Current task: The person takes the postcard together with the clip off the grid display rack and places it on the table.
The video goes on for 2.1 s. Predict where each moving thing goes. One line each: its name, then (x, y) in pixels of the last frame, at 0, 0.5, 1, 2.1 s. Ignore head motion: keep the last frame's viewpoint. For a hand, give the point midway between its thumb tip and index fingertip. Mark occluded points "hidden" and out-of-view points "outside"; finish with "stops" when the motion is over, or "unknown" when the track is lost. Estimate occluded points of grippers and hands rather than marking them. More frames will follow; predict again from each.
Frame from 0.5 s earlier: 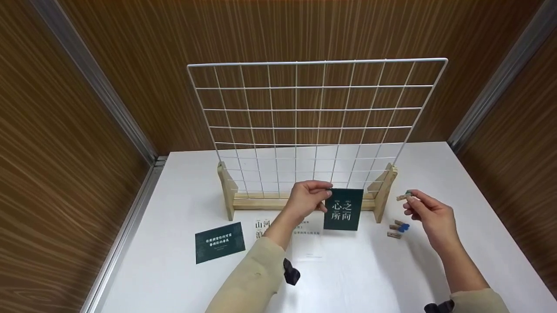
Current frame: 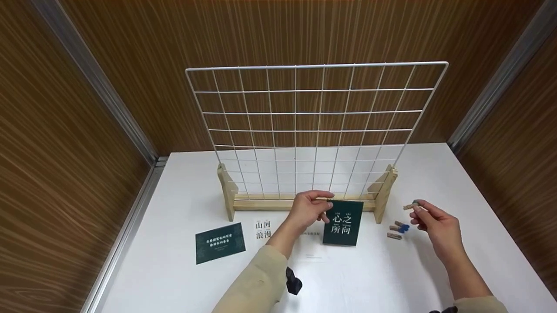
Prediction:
dark green postcard with four large white characters: (343, 223) (342, 228) (347, 234) (346, 237)
small wooden clip with gray decoration: (411, 205) (416, 216) (416, 221) (415, 221)
left hand: (338, 198) (336, 205) (338, 212) (338, 215)
right hand: (419, 201) (421, 212) (421, 218) (424, 220)

